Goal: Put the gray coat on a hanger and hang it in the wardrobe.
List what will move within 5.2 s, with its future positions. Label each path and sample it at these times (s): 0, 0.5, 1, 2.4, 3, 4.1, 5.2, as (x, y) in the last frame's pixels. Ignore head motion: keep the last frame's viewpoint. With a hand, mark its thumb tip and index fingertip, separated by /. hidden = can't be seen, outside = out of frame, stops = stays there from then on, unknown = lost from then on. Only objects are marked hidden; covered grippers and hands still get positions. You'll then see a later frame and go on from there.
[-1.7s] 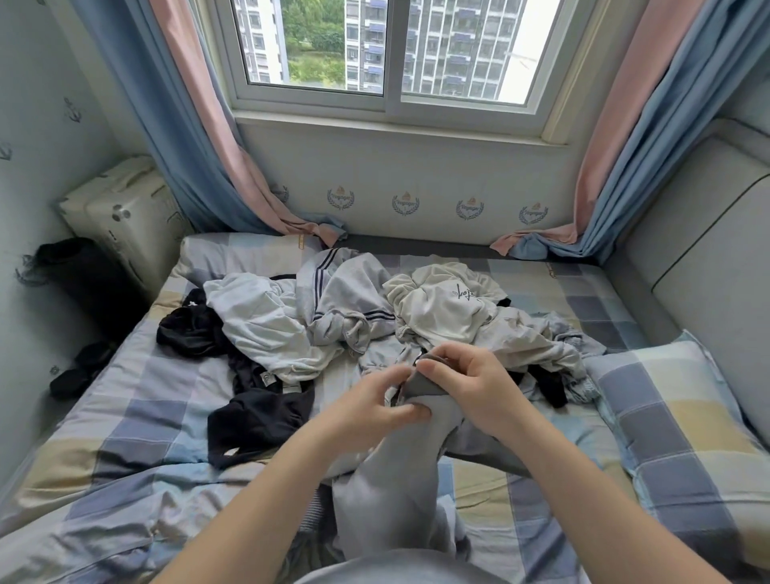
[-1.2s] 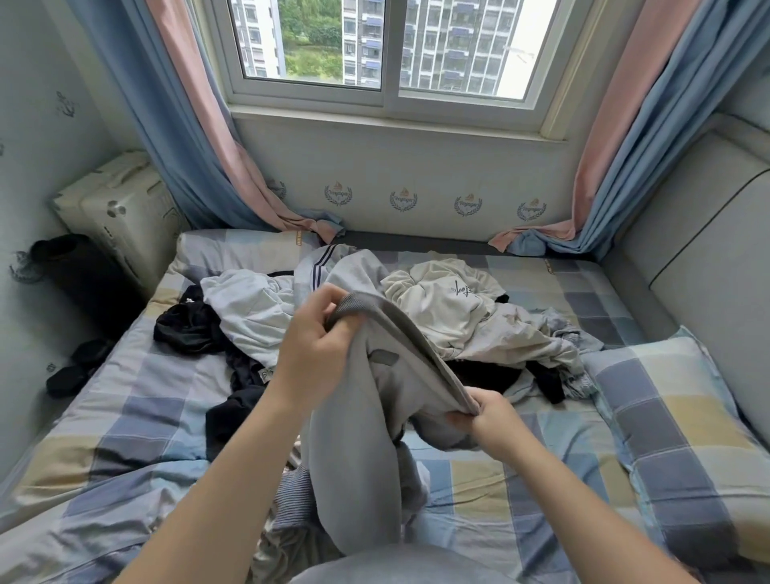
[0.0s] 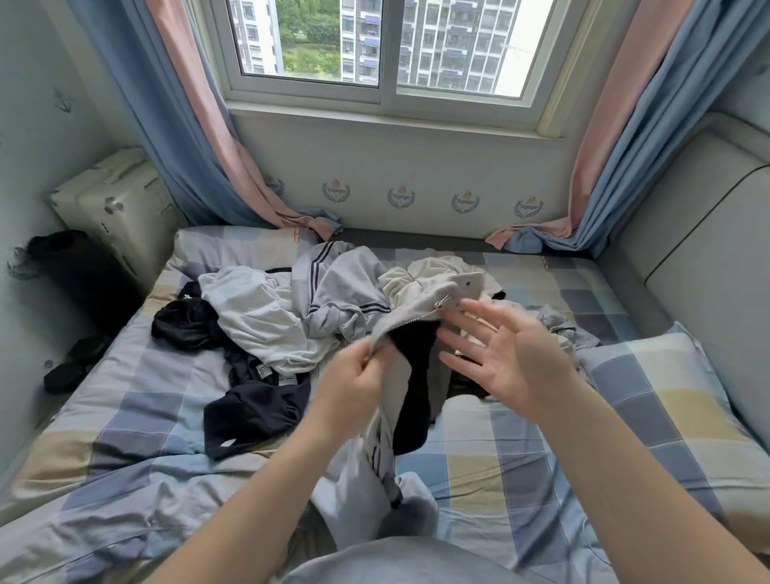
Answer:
gray coat: (375, 434) (356, 444) (357, 436) (405, 441) (380, 444) (399, 455) (417, 538)
left hand: (389, 345)/(388, 370) (374, 293)/(388, 309) (338, 284)/(351, 295) (418, 396)/(414, 390) (358, 338)/(369, 348) (339, 387)/(345, 393) (459, 442)/(460, 441)
right hand: (476, 307)/(454, 302) (378, 406)/(374, 402) (404, 387)/(426, 407) (451, 301)/(440, 316) (482, 343)/(483, 339) (498, 356)/(484, 336) (571, 522)/(567, 542)

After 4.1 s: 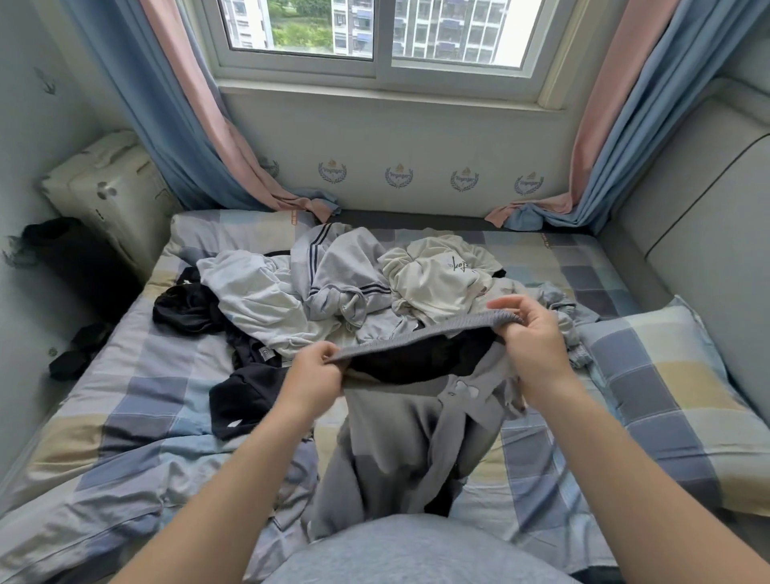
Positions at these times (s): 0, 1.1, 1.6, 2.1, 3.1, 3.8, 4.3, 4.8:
gray coat: (403, 427) (422, 505) outside hidden hidden hidden hidden hidden
left hand: (341, 364)/(348, 369) (461, 414)/(463, 413) outside outside unknown
right hand: (499, 329)/(486, 309) (571, 485)/(567, 504) outside unknown

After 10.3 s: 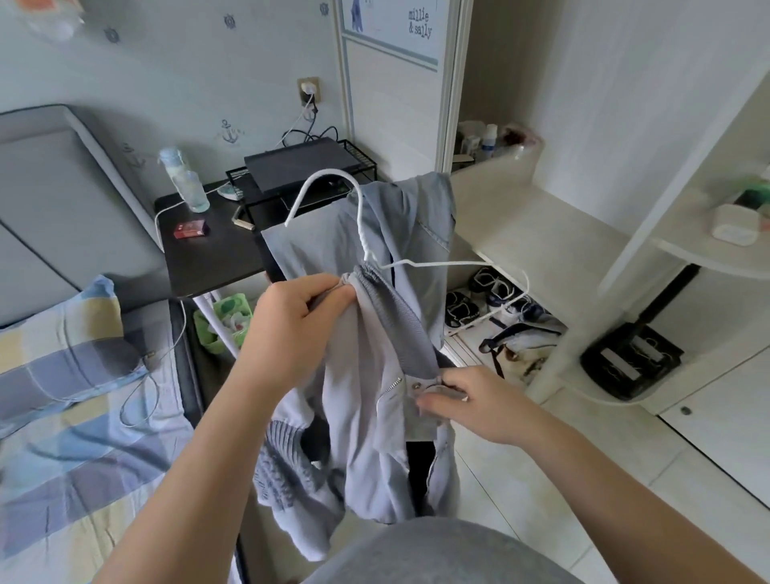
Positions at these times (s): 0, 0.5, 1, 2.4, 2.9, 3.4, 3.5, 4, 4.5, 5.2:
gray coat: (367, 415) (369, 415) (408, 404) (422, 374) (408, 367) (446, 376) (458, 378) (545, 339) (488, 209) outside
white wire hanger: (379, 291) (361, 331) (400, 301) (429, 285) (412, 288) (477, 304) (493, 310) (562, 244) (561, 101) outside
left hand: (346, 287)/(309, 319) (329, 327)/(339, 343) (375, 307)/(381, 337) (335, 268)/(349, 278) (320, 267)/(334, 280) (329, 303)/(338, 306) (345, 301)/(353, 296) (487, 330)/(496, 330) (503, 195)/(507, 192) outside
right hand: (417, 400)/(425, 409) (500, 358)/(513, 373) (435, 352)/(434, 357) (500, 279)/(536, 299) (505, 304)/(499, 313) (563, 311)/(581, 336) (579, 326)/(591, 351) (594, 301)/(583, 310) (524, 143)/(522, 143) outside

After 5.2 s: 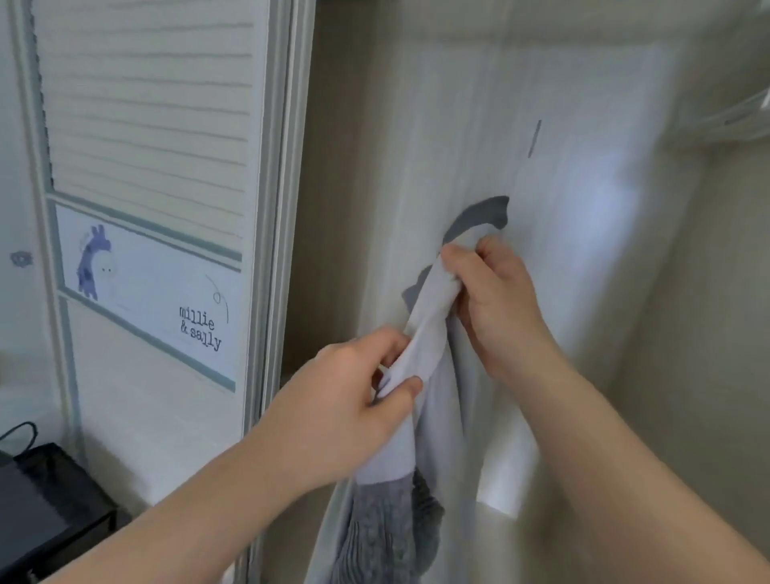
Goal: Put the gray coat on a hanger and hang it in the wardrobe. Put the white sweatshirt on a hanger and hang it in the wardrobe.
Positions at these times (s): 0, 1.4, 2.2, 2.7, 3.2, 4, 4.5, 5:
gray coat: (415, 421) (494, 168) (383, 160) (297, 166) (315, 158) (371, 148) hidden hidden
white wire hanger: (511, 193) outside (397, 12) (312, 22) (321, 23) outside hidden hidden
left hand: (422, 379)/(412, 379) (470, 147)/(465, 123) (355, 139)/(354, 134) unknown
right hand: (443, 249)/(466, 271) (482, 74)/(500, 74) (388, 84)/(381, 82) (303, 70)/(301, 66) (315, 88)/(317, 71) (273, 161)/(266, 78) unknown

